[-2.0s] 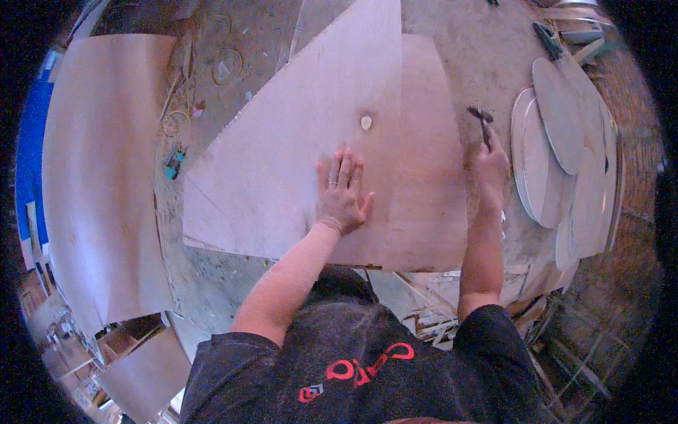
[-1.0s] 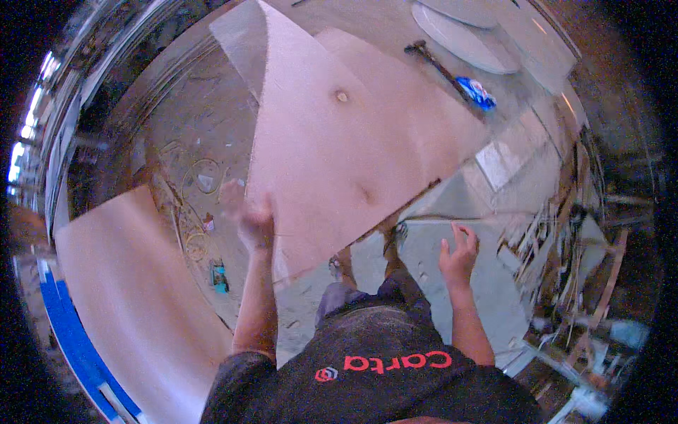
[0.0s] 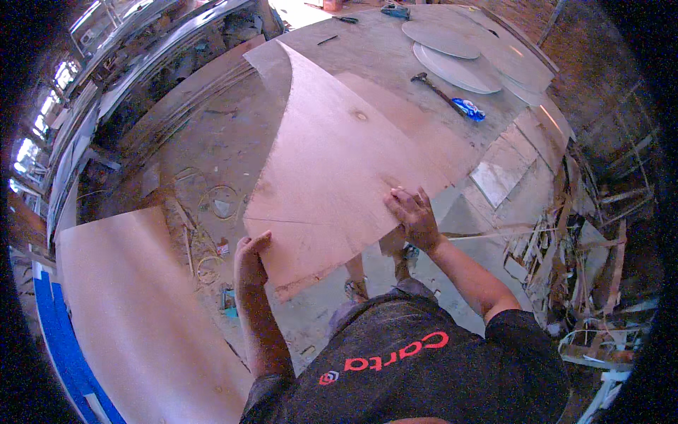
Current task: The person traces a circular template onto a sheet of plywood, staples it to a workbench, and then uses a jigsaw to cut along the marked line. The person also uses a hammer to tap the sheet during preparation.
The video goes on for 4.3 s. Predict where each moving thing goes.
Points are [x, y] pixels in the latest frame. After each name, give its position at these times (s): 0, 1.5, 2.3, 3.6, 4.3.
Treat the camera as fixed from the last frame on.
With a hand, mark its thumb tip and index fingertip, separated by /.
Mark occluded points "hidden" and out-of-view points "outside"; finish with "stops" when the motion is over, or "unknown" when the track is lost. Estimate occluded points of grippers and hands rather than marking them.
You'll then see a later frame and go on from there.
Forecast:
joined plywood sheet with traced circle: [341, 175] [381, 177] [382, 166] [387, 144] [387, 144]
hammer: [436, 91] [436, 91] [439, 86] [432, 169] [413, 170]
left hand: [266, 233]/[268, 234] [333, 249]/[331, 251] [316, 221]/[297, 226] [403, 216]/[386, 192] [398, 191]/[347, 169]
right hand: [393, 217]/[387, 200] [464, 188]/[453, 186] [449, 97]/[451, 92] [425, 178]/[422, 171] [417, 182]/[405, 166]

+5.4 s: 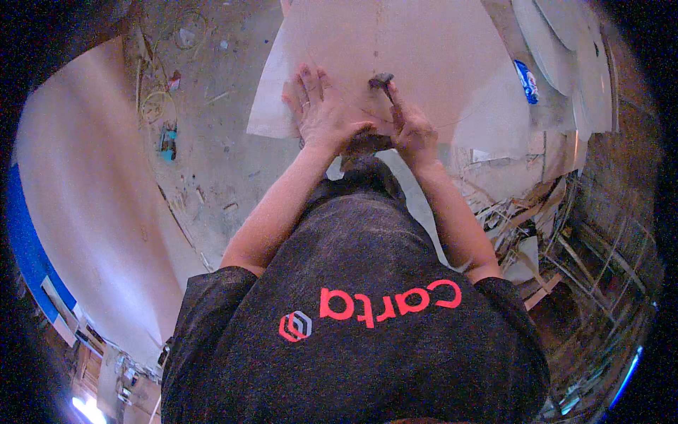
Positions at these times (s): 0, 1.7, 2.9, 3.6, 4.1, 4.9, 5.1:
hammer: [396, 104] [421, 36] outside [429, 11] [543, 114] [549, 116] [549, 116]
left hand: [373, 125]/[318, 66] [370, 95]/[327, 31] [368, 96]/[326, 31] unknown
right hand: [398, 115]/[392, 86] [415, 48]/[407, 21] outside [424, 24]/[417, 4] [528, 115]/[538, 111] [488, 146]/[490, 146] [446, 167]/[444, 168]

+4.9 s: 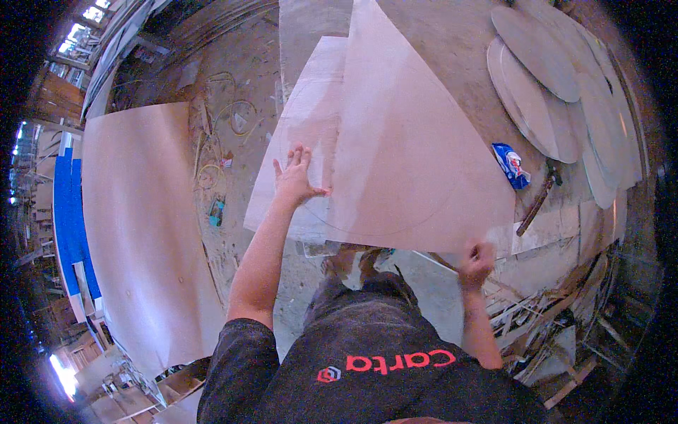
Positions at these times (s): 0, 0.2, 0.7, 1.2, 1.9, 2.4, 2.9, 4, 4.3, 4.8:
joined plywood sheet with traced circle: [376, 154] [376, 154] [378, 151] [347, 149] [326, 100] [298, 50] [345, 22] outside [471, 1] [517, 27]
left hand: [327, 197]/[302, 148] [299, 186]/[264, 166] [253, 207]/[260, 204] [210, 190]/[216, 185] [194, 154]/[201, 148] [188, 111]/[193, 106] [220, 35]/[226, 35] outside outside outside
right hand: [472, 244]/[474, 245] [422, 269]/[423, 269] [447, 248]/[444, 245] [406, 263]/[410, 251] [390, 176]/[388, 166] [332, 79]/[328, 78] [355, 52]/[367, 52] outside outside [521, 13]/[526, 19]

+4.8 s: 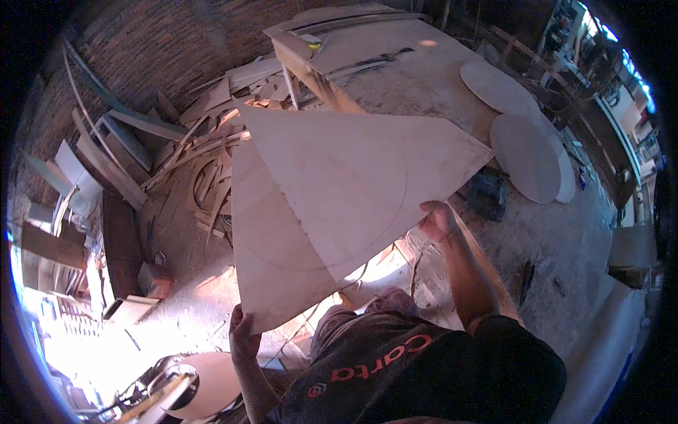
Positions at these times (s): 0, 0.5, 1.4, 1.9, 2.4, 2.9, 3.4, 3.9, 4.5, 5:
joined plywood sheet with traced circle: [328, 193] [339, 163] [375, 147] [383, 145] [383, 145] [383, 137] [391, 140] [395, 144] [398, 145] [397, 150]
teal corded jigsaw: [486, 194] [486, 194] [486, 194] [486, 194] [484, 216] [496, 182] [438, 113] [437, 121] [452, 129] [372, 98]
left hand: [248, 312]/[250, 302] [279, 244]/[278, 237] [400, 205]/[403, 209] [424, 169]/[424, 181] [291, 153]/[289, 172] [308, 134]/[308, 140] [311, 140]/[311, 145] [315, 141]/[314, 147] [322, 139]/[320, 147] [318, 125]/[312, 140]
right hand: [425, 202]/[416, 191] [428, 149]/[418, 143] [469, 131]/[471, 129] [492, 237]/[489, 244] [499, 251]/[498, 254] [531, 200]/[523, 201] [488, 142]/[492, 141] [487, 170]/[501, 164] [501, 180]/[517, 172] [408, 163]/[413, 147]

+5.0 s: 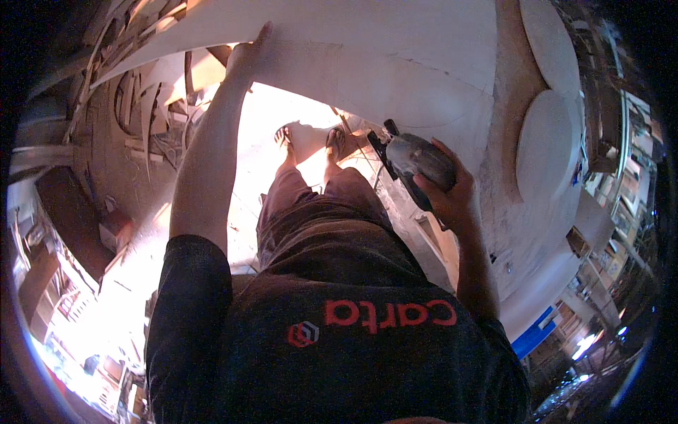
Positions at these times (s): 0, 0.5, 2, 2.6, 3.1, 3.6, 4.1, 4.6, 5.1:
joined plywood sheet with traced circle: [387, 51] [405, 44] [418, 31] stops
teal corded jigsaw: [418, 166] [405, 152] [398, 149] [396, 148] [393, 145] [389, 144] [386, 142] [383, 139] [380, 132]
left hand: [266, 30]/[257, 44] [281, 28]/[269, 42] [289, 29]/[282, 41] [293, 33]/[277, 46] [291, 42]/[290, 33] [292, 46]/[293, 37] [295, 30]/[278, 47] [294, 29]/[279, 47] [297, 47]/[301, 38]
right hand: [420, 177]/[433, 143] [416, 153]/[428, 124] [420, 148]/[429, 113] [418, 147]/[426, 111] [414, 145]/[424, 108] [412, 143]/[420, 105] [409, 142]/[416, 102] [404, 138]/[415, 98] [402, 134]/[417, 97]

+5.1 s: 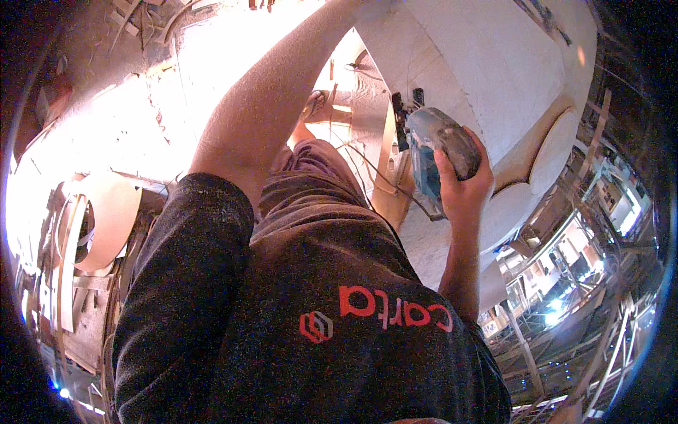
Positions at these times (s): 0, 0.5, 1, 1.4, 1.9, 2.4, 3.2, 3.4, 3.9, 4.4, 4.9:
joined plywood sheet with traced circle: [464, 64] [464, 65] [466, 63] [464, 60] [467, 60] [460, 79] [473, 105] [474, 99] stops
teal corded jigsaw: [441, 146] [440, 149] [442, 146] [441, 144] [439, 142] [440, 174] [449, 191] [450, 185] [451, 183] [453, 178] [458, 169]
left hand: [382, 10]/[388, 5] outside/[378, 2] [406, 2]/[373, 4] [408, 2]/[377, 2] [410, 6]/outside [408, 53]/[381, 55] [404, 55]/[394, 57] [406, 51]/[394, 54] [409, 52]/[395, 56] [404, 52]/[392, 51] [411, 49]/[399, 55]
right hand: [439, 152]/[464, 132] [439, 151]/[464, 131] [440, 149]/[466, 131] [441, 147]/[467, 131] [440, 142]/[468, 125] [439, 180]/[461, 159] [448, 196]/[468, 175] [450, 191]/[470, 171] [450, 189]/[471, 169] [453, 182]/[473, 164] [457, 173]/[475, 157]

